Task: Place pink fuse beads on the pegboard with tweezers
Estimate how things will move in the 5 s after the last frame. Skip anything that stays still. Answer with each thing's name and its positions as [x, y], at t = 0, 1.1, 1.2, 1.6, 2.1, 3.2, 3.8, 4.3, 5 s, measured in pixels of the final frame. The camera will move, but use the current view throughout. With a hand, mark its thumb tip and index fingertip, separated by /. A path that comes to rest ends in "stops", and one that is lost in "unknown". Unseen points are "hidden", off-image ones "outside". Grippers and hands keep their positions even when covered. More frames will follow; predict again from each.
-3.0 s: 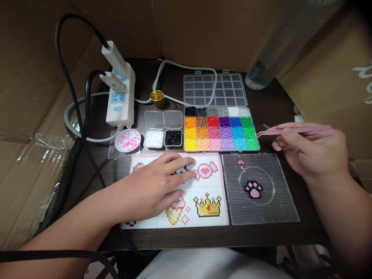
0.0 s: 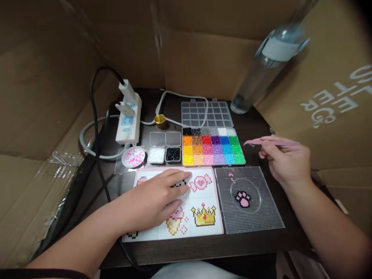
pink tweezers: [272, 143] [233, 148] [233, 148] [232, 149] [232, 148] [231, 148] [232, 148] [235, 148] [260, 141]
right hand: [258, 138]/[255, 140] [219, 148]/[215, 147] [219, 148]/[215, 147] [218, 149]/[215, 148] [218, 148]/[215, 147] [216, 148]/[214, 148] [216, 148]/[215, 148] [220, 148]/[218, 148] [242, 139]/[245, 140]

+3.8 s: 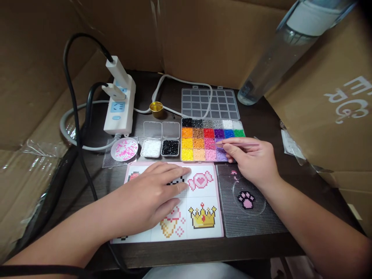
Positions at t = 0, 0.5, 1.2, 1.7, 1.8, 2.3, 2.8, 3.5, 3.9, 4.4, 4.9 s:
pink tweezers: [237, 144] [241, 145] [276, 138] [275, 171] [275, 176] [275, 177] [271, 175] [269, 176] [268, 175] [270, 175] [284, 168]
right hand: [219, 143]/[217, 143] [224, 144]/[221, 144] [253, 134]/[256, 136] unknown

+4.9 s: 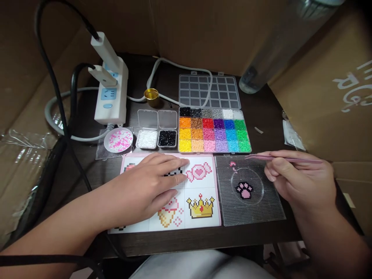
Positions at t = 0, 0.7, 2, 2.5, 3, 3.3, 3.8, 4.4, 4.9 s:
pink tweezers: [285, 159] [236, 131] hidden [271, 167] [267, 168] [268, 169] [267, 168] [267, 168] [253, 150]
right hand: [267, 153]/[263, 155] [221, 133]/[217, 134] unknown

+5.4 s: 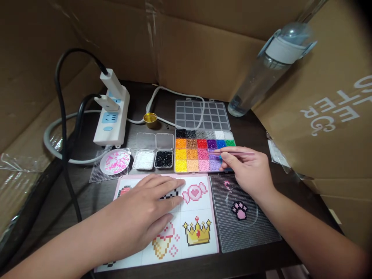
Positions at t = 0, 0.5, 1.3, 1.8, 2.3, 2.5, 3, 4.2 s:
pink tweezers: [231, 153] [232, 155] [230, 154] [234, 154] [263, 184] [260, 187] [261, 190] [234, 153]
right hand: [219, 152]/[215, 153] [216, 154]/[215, 156] [214, 153]/[213, 155] [218, 152]/[217, 155] [248, 181]/[244, 183] [245, 184]/[239, 185] [247, 186]/[240, 185] [219, 151]/[217, 153]

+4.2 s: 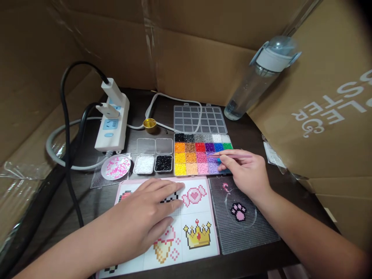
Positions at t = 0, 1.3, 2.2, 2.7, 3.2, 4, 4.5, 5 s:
pink tweezers: [231, 156] [227, 155] [264, 189] [262, 190] [259, 191] [259, 191] [261, 191] [266, 189]
right hand: [217, 154]/[215, 156] [213, 154]/[211, 156] [249, 186]/[246, 192] [248, 187]/[243, 193] [245, 189]/[245, 202] [246, 189]/[245, 202] [248, 189]/[248, 203] [251, 184]/[250, 197]

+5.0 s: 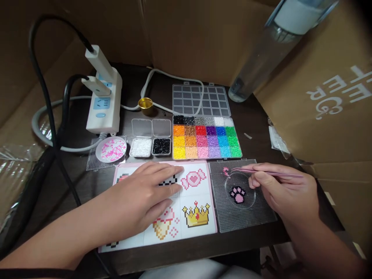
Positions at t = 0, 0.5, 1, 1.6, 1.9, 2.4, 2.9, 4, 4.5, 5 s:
pink tweezers: [267, 172] [230, 137] [228, 139] [229, 138] [253, 137] [263, 176] [261, 178] [262, 178] [265, 179] [275, 177]
right hand: [251, 168]/[249, 181] [215, 136]/[213, 138] [212, 138]/[211, 140] [213, 138]/[213, 140] [236, 135]/[234, 139] [248, 173]/[244, 176] [247, 175]/[240, 176] [247, 175]/[244, 182] [251, 175]/[249, 176] [256, 172]/[254, 180]

